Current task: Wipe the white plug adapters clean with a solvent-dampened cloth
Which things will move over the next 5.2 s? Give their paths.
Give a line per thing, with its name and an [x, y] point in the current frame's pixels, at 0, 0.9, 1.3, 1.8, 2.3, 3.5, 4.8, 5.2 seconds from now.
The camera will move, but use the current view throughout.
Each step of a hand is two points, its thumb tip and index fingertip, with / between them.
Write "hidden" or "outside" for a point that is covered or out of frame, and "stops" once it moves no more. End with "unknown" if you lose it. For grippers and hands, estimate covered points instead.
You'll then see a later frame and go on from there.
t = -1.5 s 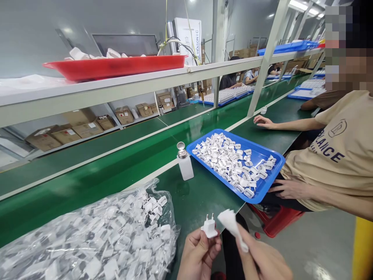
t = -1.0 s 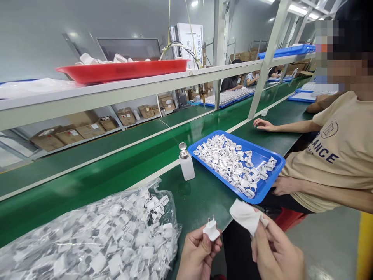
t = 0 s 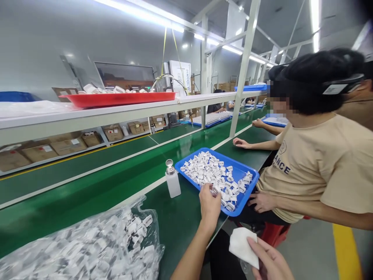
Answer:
white cleaning cloth: [244, 246] outside outside outside outside outside [185, 232] [185, 230]
left hand: [217, 194]/[216, 187] outside/[230, 262] outside outside outside [221, 269]/[223, 273] [159, 237]/[158, 230] [143, 240]/[146, 237]
right hand: [246, 236]/[240, 248] outside/[230, 261] outside outside outside [222, 278]/outside [188, 228]/[190, 235] [189, 227]/[194, 235]

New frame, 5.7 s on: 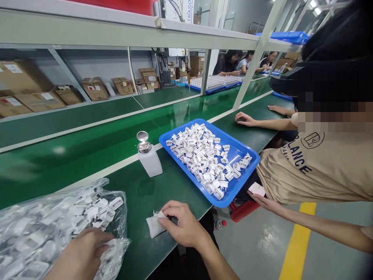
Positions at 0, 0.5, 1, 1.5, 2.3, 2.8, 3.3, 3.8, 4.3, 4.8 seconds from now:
white cleaning cloth: [156, 225] [154, 227] [163, 214] [186, 219] [206, 220] [169, 227] [169, 230] [188, 235] [184, 237] [189, 235]
white plug adapter: hidden hidden [148, 230] [162, 236] [163, 232] [158, 235] [158, 236] [169, 245] [159, 223] [160, 224]
left hand: [103, 240]/[112, 240] [102, 228]/[104, 228] [145, 231]/[151, 228] [155, 231]/[170, 219] [162, 235]/[167, 219] [156, 237]/[168, 232] [156, 236]/[168, 231] [174, 247]/[171, 227] [160, 222]/[161, 212] [159, 207]/[147, 188]
right hand: [162, 221]/[166, 230] [161, 221]/[166, 230] [168, 212]/[166, 219] [192, 211]/[185, 209] [209, 216]/[204, 216] [173, 244]/[165, 226] [173, 243]/[165, 226] [189, 235]/[183, 224] [192, 235]/[184, 223] [197, 231]/[188, 221]

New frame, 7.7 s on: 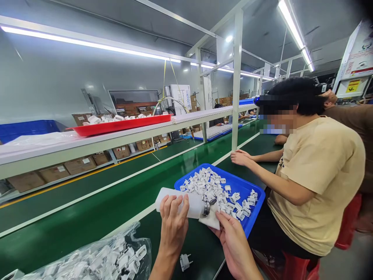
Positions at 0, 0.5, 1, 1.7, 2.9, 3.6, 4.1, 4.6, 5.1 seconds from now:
white cleaning cloth: [211, 218] [211, 218] [211, 216] [210, 217] [208, 216] [207, 219] [216, 252] [222, 257] [190, 265]
solvent bottle with metal pump top: [182, 204] [183, 204] [182, 204] [181, 203] [183, 208] [173, 204] [170, 199] stops
left hand: [177, 209]/[188, 197] [176, 208]/[188, 197] [176, 208]/[186, 197] [178, 206]/[187, 200] [181, 210]/[184, 201] [180, 208]/[170, 200] [177, 198]/[164, 192] [183, 273]/[180, 256] [178, 270]/[188, 260]
right hand: [215, 209]/[211, 207] [215, 209]/[211, 208] [216, 208]/[214, 209] [215, 208]/[213, 210] [213, 207]/[209, 204] [213, 214]/[210, 211] [219, 244]/[216, 244] [223, 258]/[223, 254] outside/[184, 262]

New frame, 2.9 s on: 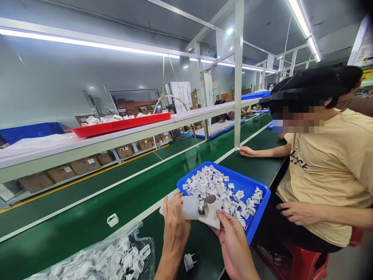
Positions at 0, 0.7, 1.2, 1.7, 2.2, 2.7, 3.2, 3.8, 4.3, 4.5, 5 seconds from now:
white cleaning cloth: [211, 216] [210, 220] [219, 253] [227, 257] [194, 265] [190, 258] stops
solvent bottle with metal pump top: [185, 208] [176, 204] [172, 198] stops
left hand: [184, 210]/[186, 201] [182, 207]/[172, 199] [179, 197]/[166, 191] [187, 273]/[183, 256] [182, 270]/[191, 260] [185, 267]/[192, 259] [184, 267]/[191, 261] [185, 267]/[191, 261] stops
right hand: [216, 208]/[212, 204] [216, 214]/[213, 211] [223, 245]/[220, 244] [227, 259]/[227, 254] outside/[188, 261] [197, 270]/[186, 252] [197, 271]/[185, 252] [196, 264]/[185, 250] [197, 268]/[186, 254] [196, 267]/[185, 253] [196, 264]/[185, 256]

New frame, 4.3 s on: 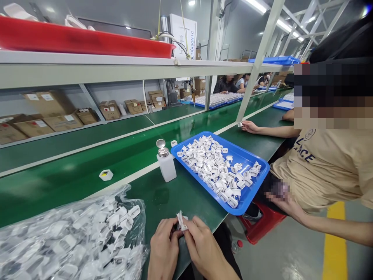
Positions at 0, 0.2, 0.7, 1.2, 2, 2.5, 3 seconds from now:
right hand: [188, 229]/[177, 217] [187, 228]/[176, 216] [187, 226]/[176, 218] [190, 236]/[177, 225] [188, 228]/[176, 220] [189, 233]/[177, 217] [187, 231]/[176, 219]

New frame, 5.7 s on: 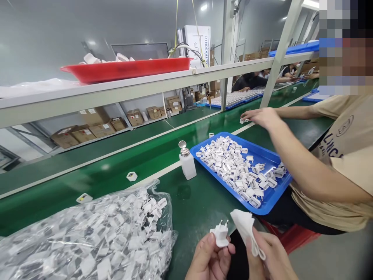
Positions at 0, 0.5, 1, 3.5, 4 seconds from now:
white plug adapter: [220, 235] [219, 239] [222, 233] [215, 228] [217, 230]
left hand: [217, 233]/[219, 235] [221, 241]/[220, 233] [231, 242]/[217, 226] [222, 236]/[209, 223] [216, 230]/[219, 233]

